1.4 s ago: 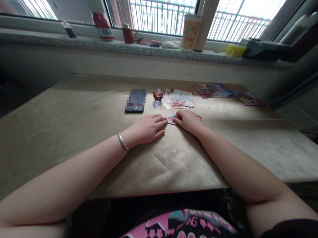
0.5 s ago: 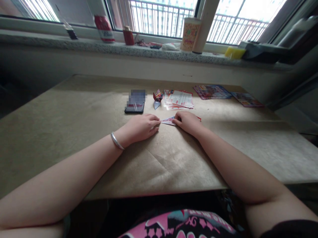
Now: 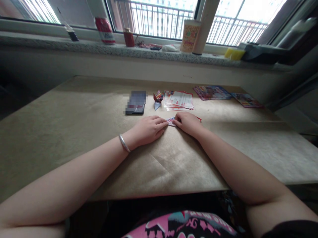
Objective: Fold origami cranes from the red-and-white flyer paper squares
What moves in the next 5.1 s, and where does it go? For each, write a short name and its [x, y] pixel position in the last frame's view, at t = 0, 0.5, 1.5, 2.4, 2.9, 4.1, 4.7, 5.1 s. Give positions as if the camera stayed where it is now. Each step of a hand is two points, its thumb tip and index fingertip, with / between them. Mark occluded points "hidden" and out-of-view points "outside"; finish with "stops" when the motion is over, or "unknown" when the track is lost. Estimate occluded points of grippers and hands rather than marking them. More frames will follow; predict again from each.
left hand: [165, 130]/[170, 125] [165, 128]/[169, 125] [163, 127]/[165, 125] [158, 127]/[159, 126] [165, 132]/[168, 125] [166, 134]/[172, 126] [166, 133]/[172, 127] [164, 130]/[168, 130]

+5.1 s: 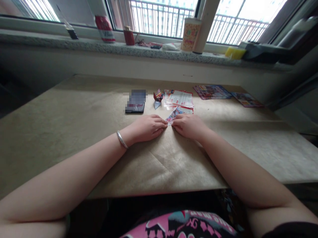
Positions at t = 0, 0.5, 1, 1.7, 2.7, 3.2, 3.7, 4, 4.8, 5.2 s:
red-and-white folded flyer paper square: [174, 115] [174, 114] [175, 116] [177, 117] [178, 117] [178, 117] [171, 117] [171, 117] [175, 113] [167, 122]
left hand: [164, 129]/[168, 129] [163, 129]/[167, 128] [163, 128]/[168, 128] [162, 129]/[167, 128] [156, 128]/[158, 130] [156, 128]/[158, 130] [163, 126]/[165, 124] [164, 125]/[163, 124] [165, 123]/[162, 125] [163, 123]/[160, 126]
right hand: [174, 126]/[173, 127] [173, 127]/[170, 128] [180, 126]/[177, 127] [190, 124]/[186, 125] [197, 124]/[194, 125] [197, 122]/[195, 125] [174, 123]/[172, 122] [174, 122]/[173, 122] [170, 123]/[168, 123] [171, 123]/[170, 124]

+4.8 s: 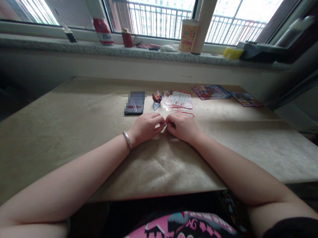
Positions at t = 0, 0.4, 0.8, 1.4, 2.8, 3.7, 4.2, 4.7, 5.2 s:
red-and-white folded flyer paper square: [174, 114] [166, 123] [173, 116] [173, 115] [168, 119] [171, 117] [172, 118] [167, 125] [168, 130]
left hand: [164, 124]/[162, 126] [162, 124]/[159, 127] [158, 119]/[155, 122] [155, 115]/[153, 118] [163, 122]/[161, 124] [158, 119]/[156, 121] [155, 116]/[157, 115] [162, 130]/[166, 120] [165, 135]/[164, 122]
right hand: [169, 124]/[167, 124] [171, 124]/[169, 125] [180, 118]/[178, 118] [185, 114]/[184, 115] [169, 123]/[168, 123] [178, 118]/[176, 120] [179, 119]/[177, 120] [173, 130]/[171, 132] [173, 127]/[170, 121]

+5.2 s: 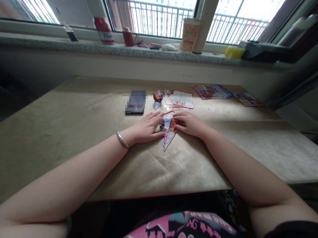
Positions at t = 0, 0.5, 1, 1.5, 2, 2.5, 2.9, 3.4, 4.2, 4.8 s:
red-and-white folded flyer paper square: [168, 130] [169, 131] [169, 126] [168, 122] [166, 125] [166, 125] [166, 125] [167, 126] [168, 122] [168, 120]
left hand: [165, 134]/[165, 121] [165, 135]/[165, 116] [160, 125]/[163, 107] [154, 121]/[155, 124] [159, 128]/[160, 122] [162, 131]/[162, 118] [152, 121]/[152, 124] [158, 127]/[159, 125] [164, 131]/[163, 127] [169, 135]/[168, 124]
right hand: [174, 126]/[171, 121] [176, 123]/[173, 121] [181, 121]/[180, 124] [180, 121]/[176, 122] [171, 131]/[168, 122] [171, 131]/[169, 117] [180, 122]/[179, 118] [177, 134]/[174, 129] [180, 128]/[179, 129] [176, 125]/[176, 125]

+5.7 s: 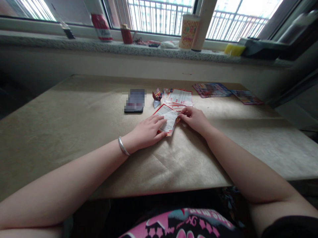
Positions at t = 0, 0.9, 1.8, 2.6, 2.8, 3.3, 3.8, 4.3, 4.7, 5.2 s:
red-and-white folded flyer paper square: [168, 120] [170, 130] [168, 126] [167, 113] [167, 113] [163, 114] [167, 123] [163, 126] [163, 125] [162, 123]
left hand: [167, 133]/[167, 122] [170, 140]/[172, 115] [169, 141]/[172, 117] [164, 129]/[170, 124] [166, 128]/[170, 127] [167, 129]/[166, 130] [168, 130]/[169, 124] [168, 133]/[169, 114] [166, 131]/[167, 119] [167, 128]/[163, 119]
right hand: [179, 116]/[181, 117] [174, 118]/[180, 118] [176, 115]/[179, 115] [175, 114]/[180, 115] [175, 115]/[179, 116] [172, 119]/[175, 121] [168, 123]/[170, 124] [168, 125]/[165, 126] [169, 123]/[167, 124] [168, 124]/[166, 119]

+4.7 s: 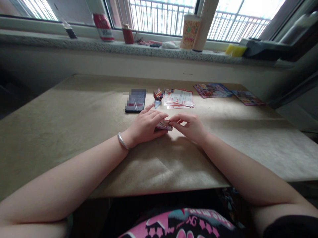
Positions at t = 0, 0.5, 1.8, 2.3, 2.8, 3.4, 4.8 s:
left hand: [167, 130]/[167, 119] [168, 128]/[164, 119] [167, 121]/[166, 115] [165, 118]/[167, 117] stops
right hand: [170, 123]/[168, 124] [169, 124]/[167, 119] [172, 120]/[170, 118] [171, 121]/[171, 117] [172, 119]/[172, 119] [171, 119]/[170, 118] [174, 117]/[173, 118]

